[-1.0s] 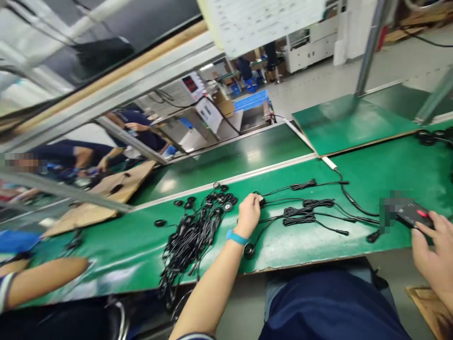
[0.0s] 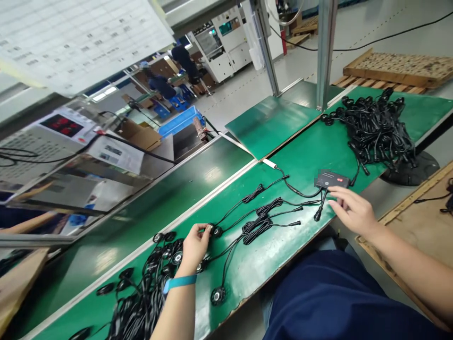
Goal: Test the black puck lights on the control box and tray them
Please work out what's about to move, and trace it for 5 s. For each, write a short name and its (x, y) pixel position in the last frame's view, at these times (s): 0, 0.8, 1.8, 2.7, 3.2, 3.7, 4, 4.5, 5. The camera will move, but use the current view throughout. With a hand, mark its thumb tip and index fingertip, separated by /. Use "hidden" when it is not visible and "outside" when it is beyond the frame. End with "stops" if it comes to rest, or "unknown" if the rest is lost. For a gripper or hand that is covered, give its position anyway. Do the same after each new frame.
small white square test piece: (210, 228) (215, 217) (215, 217) (215, 217) (215, 217) (215, 217) (215, 217) (215, 217) (220, 215)
left hand: (211, 227)/(209, 229) (297, 204)/(293, 212) (307, 198)/(308, 199) (307, 198)/(308, 196) (304, 199)/(307, 198) (307, 200)/(306, 204) (310, 200)/(306, 205) (260, 200)/(254, 191) (226, 218)/(222, 215)
right hand: (332, 203)/(330, 196) (316, 199)/(314, 204) (319, 196)/(312, 194) unknown

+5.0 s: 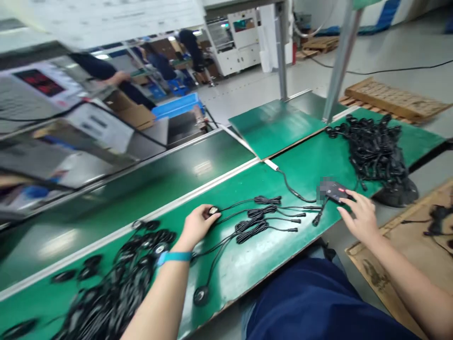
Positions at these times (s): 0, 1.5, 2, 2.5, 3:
bunch of black puck lights with cables: (253, 222) (253, 222) (263, 211) (258, 221) (252, 221)
small white square test piece: (213, 211) (202, 212) (193, 218) stops
left hand: (219, 215)/(213, 211) (202, 211)/(202, 214) (261, 219)/(256, 204) (296, 223)/(292, 208) (283, 249)/(284, 234)
right hand: (339, 207)/(339, 200) (340, 206)/(338, 200) (327, 208)/(327, 201) (319, 194)/(324, 201) (303, 209)/(306, 200)

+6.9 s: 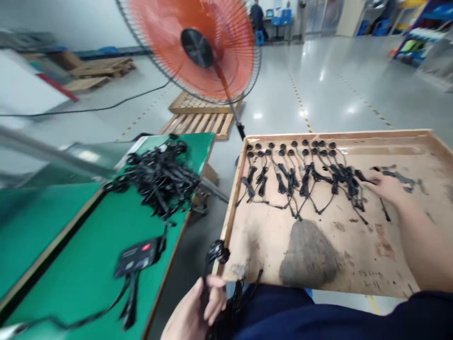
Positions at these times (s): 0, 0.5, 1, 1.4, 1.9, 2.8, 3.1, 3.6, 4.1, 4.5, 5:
bunch of black puck lights with cables: hidden (227, 302) (270, 252) (263, 212) (262, 210) (265, 214) (266, 214) (266, 214) (261, 211) (256, 213) (253, 217)
black puck light with cable: (362, 178) (348, 180) stops
right hand: (365, 184)/(370, 182) outside/(222, 291) (276, 262)/(273, 260) (271, 218)/(269, 218) (267, 209)/(263, 204) (268, 209)/(271, 207) (266, 208)/(265, 205) (273, 211)/(274, 206) (255, 196)/(258, 192) (236, 201)/(236, 195) (257, 214)/(253, 206)

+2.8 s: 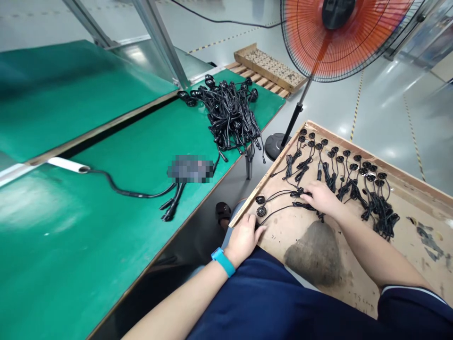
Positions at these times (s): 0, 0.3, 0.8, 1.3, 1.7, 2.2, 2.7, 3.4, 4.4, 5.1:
left hand: (263, 226)/(258, 224) (265, 216)/(263, 207) (257, 207)/(258, 208) (260, 209)/(258, 210) (266, 220)/(261, 212) (280, 226)/(279, 217) (275, 222)/(275, 224) (262, 208)/(264, 207) (266, 210)/(262, 203) (260, 213)/(266, 206)
right hand: (302, 197)/(305, 196) (296, 194)/(297, 192) (302, 201)/(305, 197) (297, 179)/(301, 177) (292, 174)/(293, 169) (324, 197)/(321, 188) (307, 191)/(308, 189) (296, 175)/(292, 174) (284, 198)/(283, 201) (302, 175)/(301, 177)

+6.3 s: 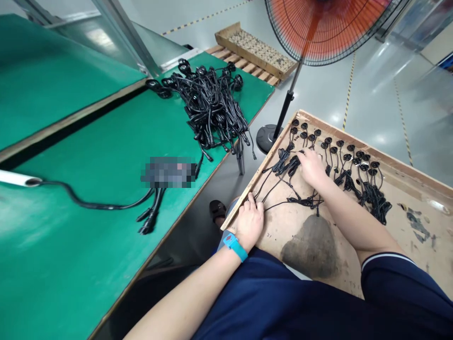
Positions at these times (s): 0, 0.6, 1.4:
bunch of black puck lights with cables: (294, 192) (284, 192) (289, 193)
left hand: (259, 212)/(258, 209) (242, 225)/(244, 217) (240, 228)/(242, 222)
right hand: (301, 165)/(295, 158) (260, 208)/(264, 206) (302, 196)/(296, 195)

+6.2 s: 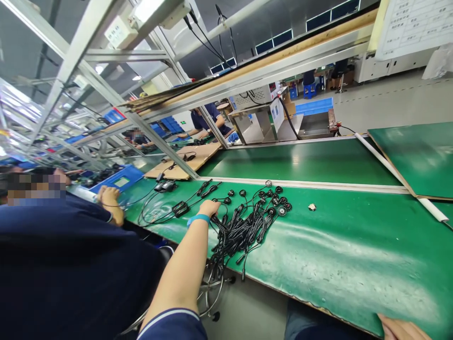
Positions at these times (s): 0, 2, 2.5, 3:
black puck light with cable: (221, 202) (247, 201) (231, 201) (239, 206)
left hand: (223, 204)/(218, 208) (253, 195)/(250, 194) (235, 186)/(233, 191) (246, 194)/(242, 197)

